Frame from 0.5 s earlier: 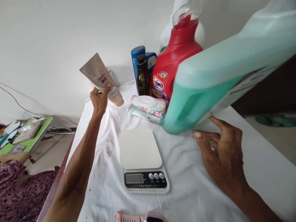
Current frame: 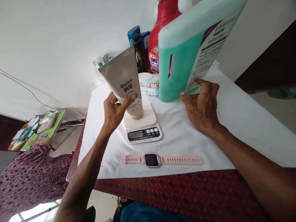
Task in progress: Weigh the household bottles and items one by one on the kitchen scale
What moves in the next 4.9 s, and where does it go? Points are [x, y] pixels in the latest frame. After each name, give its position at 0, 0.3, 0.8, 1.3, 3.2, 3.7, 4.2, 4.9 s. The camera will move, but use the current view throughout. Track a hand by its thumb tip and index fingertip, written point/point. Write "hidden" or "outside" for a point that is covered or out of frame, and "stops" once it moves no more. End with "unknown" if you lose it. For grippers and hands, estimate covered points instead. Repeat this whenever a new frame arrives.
beige conditioner tube: [126, 83] [125, 88] [128, 92] [128, 92] [130, 50] [126, 51] stops
small clear bottle with white cap: [101, 69] [101, 69] [101, 69] [101, 69] [101, 69] [101, 69] [104, 70] [129, 98]
left hand: [134, 93]/[131, 93] [132, 100]/[128, 96] [109, 109]/[117, 113] [106, 112]/[114, 112] [134, 66]/[131, 64] [117, 64]/[109, 57] [111, 72]/[105, 74] [138, 105]/[128, 96]
right hand: [179, 93]/[192, 79] [179, 93]/[191, 79] [184, 88]/[190, 84] [182, 92]/[187, 86] unknown

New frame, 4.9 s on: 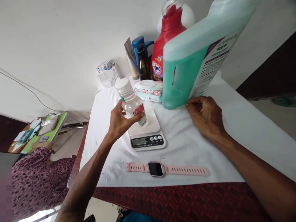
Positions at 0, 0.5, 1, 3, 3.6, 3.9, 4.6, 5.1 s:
small clear bottle with white cap: [133, 105] [131, 70] stops
small white and blue box: [105, 65] [105, 65] [105, 65] [105, 65] [106, 67] [109, 74] [140, 119] [140, 119]
left hand: [142, 113]/[133, 104] [110, 107]/[120, 106] [119, 114]/[119, 116] [109, 75]/[99, 76] [113, 66]/[101, 66] [116, 77]/[105, 71] [124, 116]/[121, 107] [121, 115]/[121, 115]

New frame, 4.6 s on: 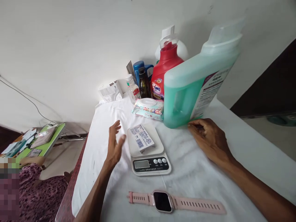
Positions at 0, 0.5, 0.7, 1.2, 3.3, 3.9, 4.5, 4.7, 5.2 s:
long white product box: [111, 93] [111, 93] [111, 93] [111, 93] [115, 90] [107, 97] [138, 131] stops
left hand: [126, 135]/[122, 124] [122, 133]/[122, 132] [124, 133]/[123, 132] [123, 133]/[123, 132] [120, 96]/[115, 83] [107, 101]/[104, 91] [149, 135]/[146, 110] [149, 129]/[139, 103] [121, 133]/[119, 134]

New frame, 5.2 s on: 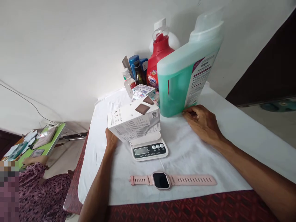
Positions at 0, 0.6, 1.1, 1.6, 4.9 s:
left hand: [121, 125]/[119, 126] [120, 127]/[120, 128] [111, 121]/[118, 123] [126, 135]/[113, 111] [114, 127]/[118, 126]

